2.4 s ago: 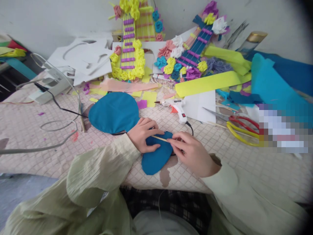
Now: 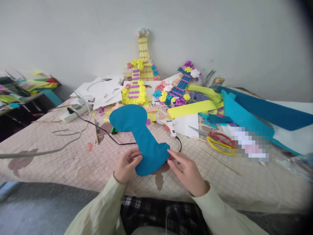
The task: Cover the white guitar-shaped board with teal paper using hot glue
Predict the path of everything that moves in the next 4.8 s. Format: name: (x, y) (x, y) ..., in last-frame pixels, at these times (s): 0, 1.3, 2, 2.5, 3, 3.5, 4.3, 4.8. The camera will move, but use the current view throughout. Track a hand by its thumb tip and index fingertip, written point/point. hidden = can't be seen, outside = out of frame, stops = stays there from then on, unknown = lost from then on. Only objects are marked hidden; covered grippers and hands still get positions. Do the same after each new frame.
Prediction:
teal paper-covered guitar-shaped board: (142, 136) (165, 90) (152, 99) (152, 96) (153, 97) (160, 95) (163, 78) (137, 59)
scissors with red and yellow handles: (213, 138) (213, 138) (213, 138) (213, 138) (213, 138) (213, 138) (211, 139) (220, 118)
left hand: (144, 156)/(142, 151) (155, 119)/(153, 111) (149, 121)/(147, 116) (148, 122)/(146, 116) (150, 123)/(149, 117) (148, 121)/(150, 115) (158, 107)/(152, 98) (148, 98)/(144, 93)
right hand: (170, 162)/(166, 151) (177, 112)/(171, 122) (168, 123)/(166, 117) (168, 126)/(165, 115) (168, 128)/(166, 115) (172, 119)/(171, 127) (216, 144)/(212, 135) (217, 122)/(220, 119)

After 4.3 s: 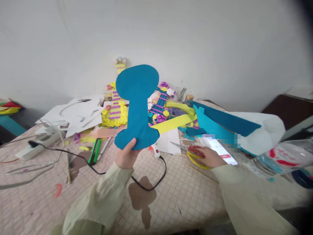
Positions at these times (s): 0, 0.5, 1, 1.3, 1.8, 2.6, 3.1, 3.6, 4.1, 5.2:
teal paper-covered guitar-shaped board: (138, 108) (111, 94) (104, 105) (106, 102) (112, 101) (112, 100) (113, 101) (120, 98) (123, 99) (116, 98)
scissors with red and yellow handles: (192, 153) (194, 137) (161, 147) (156, 154) (155, 155) (156, 154) stops
left hand: (135, 137)/(130, 126) (125, 129)/(121, 123) (118, 135)/(114, 129) (123, 139)/(120, 131) (127, 141)/(127, 132) (127, 141)/(126, 132) (126, 140)/(123, 131) (121, 137)/(116, 127) (118, 135)/(112, 125) (121, 139)/(117, 128)
right hand: (196, 158)/(192, 149) (191, 142)/(193, 137) (149, 151)/(154, 136) (148, 159)/(152, 146) (148, 160)/(152, 148) (148, 162)/(152, 154) (147, 164)/(153, 156) (146, 166)/(152, 159) (145, 167)/(153, 160) (146, 155)/(155, 159)

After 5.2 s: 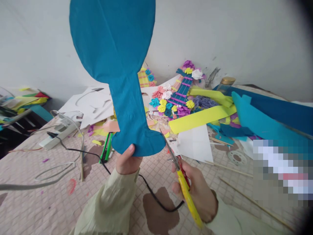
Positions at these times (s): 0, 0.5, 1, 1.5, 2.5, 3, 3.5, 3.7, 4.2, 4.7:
teal paper-covered guitar-shaped board: (123, 82) (125, 80) (132, 82) (139, 91) (144, 89) (158, 102) (171, 101) (178, 104) (188, 106) (225, 90)
scissors with red and yellow handles: (181, 172) (181, 171) (180, 170) (182, 170) (220, 174) (241, 165) (254, 190) (273, 227) stops
left hand: (132, 144)/(127, 126) (130, 142)/(125, 125) (126, 140)/(119, 123) (126, 139)/(123, 124) (130, 142)/(134, 138) (153, 149)/(151, 133) (158, 154)/(154, 137) (162, 160)/(160, 142) (166, 163)/(162, 141) (163, 164)/(167, 148)
right hand: (169, 174)/(183, 179) (169, 178)/(177, 176) (170, 176)/(178, 174) (173, 177)/(175, 167) (209, 172)/(213, 160) (238, 165)/(235, 157) unknown

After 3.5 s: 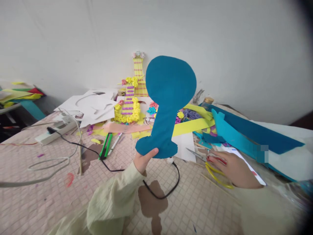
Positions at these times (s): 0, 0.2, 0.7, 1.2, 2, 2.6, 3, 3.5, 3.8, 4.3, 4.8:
teal paper-covered guitar-shaped board: (167, 110) (172, 112) (178, 114) (199, 106) (190, 121) (175, 124) (173, 122) (166, 126) (162, 123) (161, 115) (163, 111)
left hand: (155, 148)/(152, 137) (158, 152)/(156, 140) (161, 155)/(158, 139) (159, 155)/(163, 143) (148, 146)/(133, 129) (156, 147)/(160, 147) (157, 146)/(160, 148) (155, 145)/(158, 145) (154, 144)/(156, 144) stops

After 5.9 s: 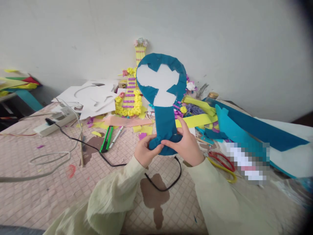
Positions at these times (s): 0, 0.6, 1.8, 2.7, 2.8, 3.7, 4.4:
teal paper-covered guitar-shaped board: (163, 106) (168, 106) (172, 106) (184, 109) (183, 109) (174, 114) (175, 111)
left hand: (163, 145)/(160, 137) (164, 147)/(161, 139) (163, 144)/(161, 139) (155, 138)/(156, 144) (150, 135)/(155, 140) (160, 140)/(157, 136) (160, 141)/(157, 137)
right hand: (163, 140)/(176, 116) (163, 139)/(178, 114) (170, 132)/(171, 126) (174, 130)/(176, 125) (173, 131)/(175, 126) (170, 136)/(170, 129) (168, 137)/(169, 129)

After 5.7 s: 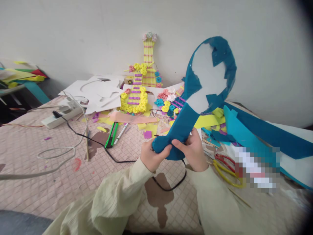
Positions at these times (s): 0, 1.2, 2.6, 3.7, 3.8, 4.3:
teal paper-covered guitar-shaped board: (195, 106) (167, 123) (149, 128) (143, 121) (141, 120) (127, 117)
white hot glue gun: hidden (176, 147) (242, 157) (198, 143) (200, 150) (191, 151)
left hand: (171, 146)/(165, 151) (150, 142)/(148, 139) (140, 141)/(135, 136) (139, 122)/(143, 121) (139, 122)/(142, 120) (136, 125)/(136, 122)
right hand: (172, 139)/(182, 127) (204, 149)/(201, 143) (217, 155)/(216, 157) (191, 153)/(186, 154) (188, 161)/(182, 164) (180, 157)/(178, 165)

